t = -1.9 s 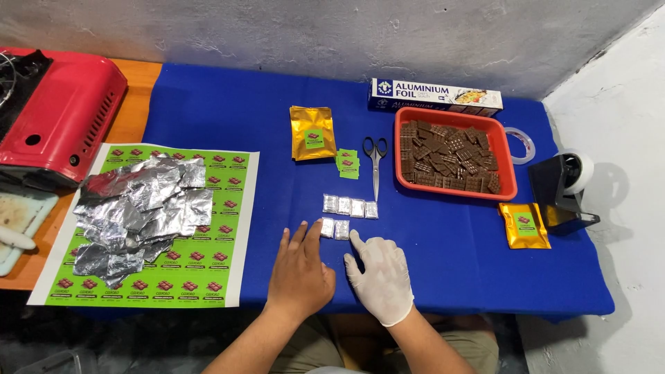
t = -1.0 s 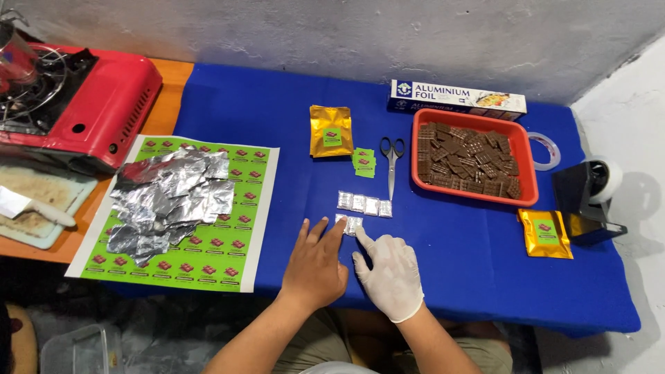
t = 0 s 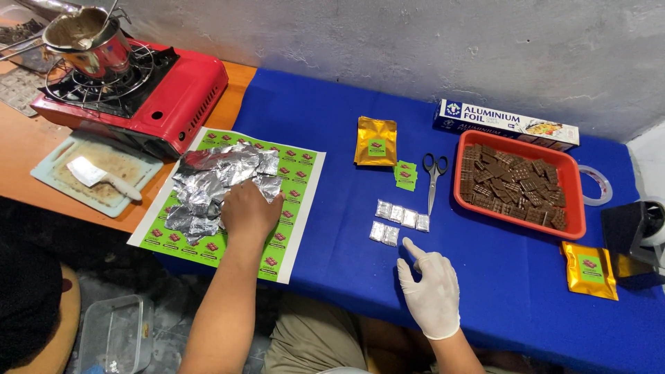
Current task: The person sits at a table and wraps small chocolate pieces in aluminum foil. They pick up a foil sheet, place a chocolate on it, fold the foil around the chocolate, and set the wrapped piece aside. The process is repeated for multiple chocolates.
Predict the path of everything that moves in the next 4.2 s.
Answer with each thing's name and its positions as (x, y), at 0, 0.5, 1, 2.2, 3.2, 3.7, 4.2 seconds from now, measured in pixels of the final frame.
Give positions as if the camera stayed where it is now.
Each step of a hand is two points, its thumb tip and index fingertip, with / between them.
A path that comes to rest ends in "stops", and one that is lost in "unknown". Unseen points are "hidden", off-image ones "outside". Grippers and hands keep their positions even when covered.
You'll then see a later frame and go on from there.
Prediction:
small aluminum foil sheet: (268, 187) (272, 185) (345, 223) (390, 257) (264, 150) (268, 148) (254, 154)
left hand: (284, 195)/(254, 194) (274, 190)/(268, 196) (350, 233)/(343, 237) (370, 251)/(371, 247) (277, 163)/(250, 154) (262, 153)/(248, 157) (237, 175)/(218, 162)
right hand: (402, 263)/(407, 240) (401, 264)/(404, 244) (412, 262)/(414, 244) (427, 267)/(416, 253) (427, 260)/(416, 254) (429, 261)/(417, 256) (424, 264)/(415, 256)

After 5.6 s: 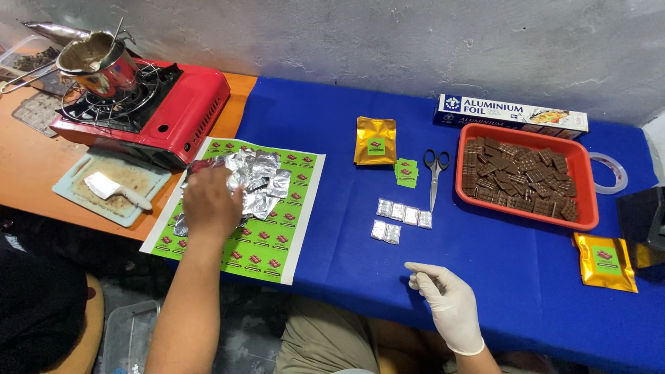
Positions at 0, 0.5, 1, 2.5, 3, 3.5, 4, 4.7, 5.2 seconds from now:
small aluminum foil sheet: hidden hidden hidden (408, 274) (409, 284) (415, 286) (414, 284) (413, 265) (415, 266)
left hand: (243, 190)/(227, 177) (267, 210)/(255, 208) (247, 209)/(251, 185) (401, 252)/(387, 234) (402, 293)/(405, 294) (406, 291)/(404, 271) (403, 285)/(399, 248) (403, 272)/(404, 255) (408, 280)/(405, 250)
right hand: (418, 275)/(409, 267) (416, 276)/(408, 267) (416, 273)/(407, 265) (417, 285)/(418, 262) (422, 284)/(433, 264) (422, 288)/(426, 274) (421, 265)/(424, 247) (429, 251)/(432, 232) (409, 275)/(412, 257)

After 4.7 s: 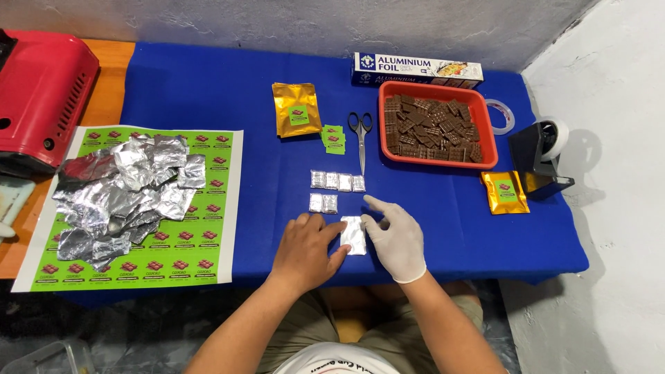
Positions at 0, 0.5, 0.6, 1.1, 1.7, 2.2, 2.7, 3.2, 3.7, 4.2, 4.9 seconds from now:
small brown chocolate piece: hidden hidden hidden hidden hidden (415, 118) (413, 183) (357, 232) (356, 234) stops
right hand: (367, 218)/(366, 198) (352, 247)/(351, 229) (354, 245)/(350, 223) (439, 158)/(432, 150) (403, 123)/(419, 118) (416, 117)/(418, 121) (417, 184)/(415, 177) (353, 239)/(358, 223) (368, 229)/(367, 219) (360, 237)/(357, 227) (360, 228)/(367, 211)

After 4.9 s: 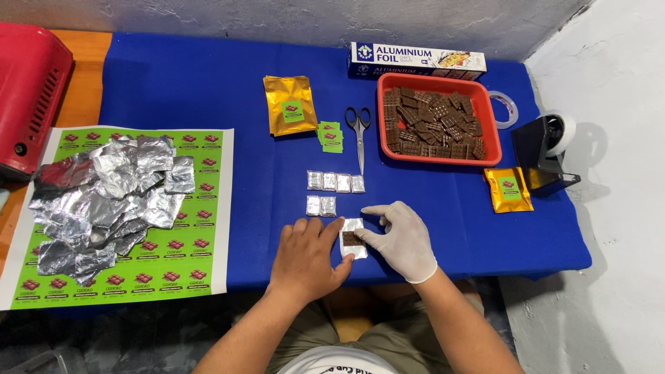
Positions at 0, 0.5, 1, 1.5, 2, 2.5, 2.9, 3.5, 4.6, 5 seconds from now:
left hand: (349, 256)/(341, 221) (348, 257)/(339, 221) (347, 256)/(339, 221) (349, 257)/(336, 218) (337, 231)/(330, 218) (339, 222)/(333, 224) (340, 226)/(335, 227) (336, 227)/(341, 208) (335, 242)/(343, 204) (338, 244)/(340, 211)
right hand: (359, 230)/(366, 212) (353, 232)/(364, 206) (347, 236)/(359, 204) (349, 236)/(363, 202) (347, 238)/(359, 201) (345, 238)/(355, 202) (345, 236)/(355, 200) (344, 233)/(352, 196) (342, 223)/(351, 195) (341, 231)/(347, 196)

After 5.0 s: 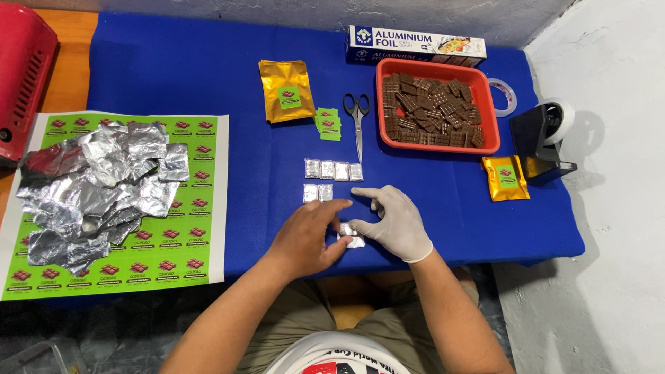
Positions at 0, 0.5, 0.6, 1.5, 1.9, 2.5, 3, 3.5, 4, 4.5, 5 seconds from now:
small aluminum foil sheet: (351, 235) (353, 234) (353, 235) (352, 231) (349, 229) (352, 227) (352, 227) (353, 224) (351, 226) (349, 220) (347, 223)
left hand: (347, 240)/(350, 206) (347, 244)/(339, 242) (347, 241)/(340, 239) (348, 232)/(343, 232) (353, 241)/(350, 219) (349, 227)/(350, 213) (346, 226)/(351, 210) (346, 226)/(352, 209) (355, 230)/(348, 202) (350, 225)/(343, 225) (344, 222)/(338, 226)
right hand: (349, 225)/(355, 191) (348, 226)/(354, 192) (348, 226)/(354, 192) (349, 226)/(354, 193) (350, 225)/(354, 192) (354, 229)/(353, 194) (354, 223)/(352, 194) (355, 232)/(354, 222) (355, 232)/(360, 233) (343, 227)/(355, 229) (344, 223)/(346, 220)

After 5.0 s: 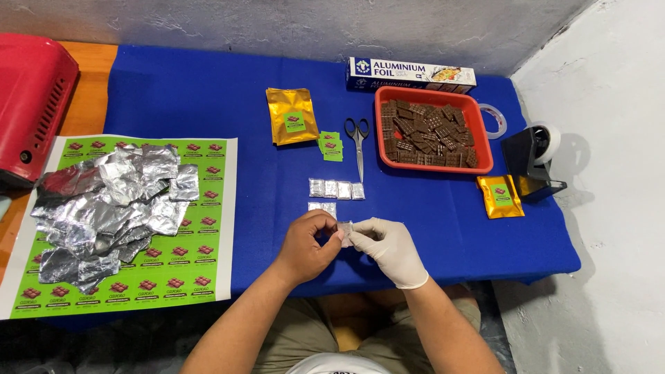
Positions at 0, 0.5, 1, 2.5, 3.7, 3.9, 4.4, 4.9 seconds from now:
right hand: (342, 234)/(344, 231) (344, 229)/(347, 235) (343, 226)/(346, 231) (335, 229)/(340, 215) (338, 228)/(339, 226) (343, 226)/(344, 235) (334, 227)/(339, 231) (348, 215)/(344, 204)

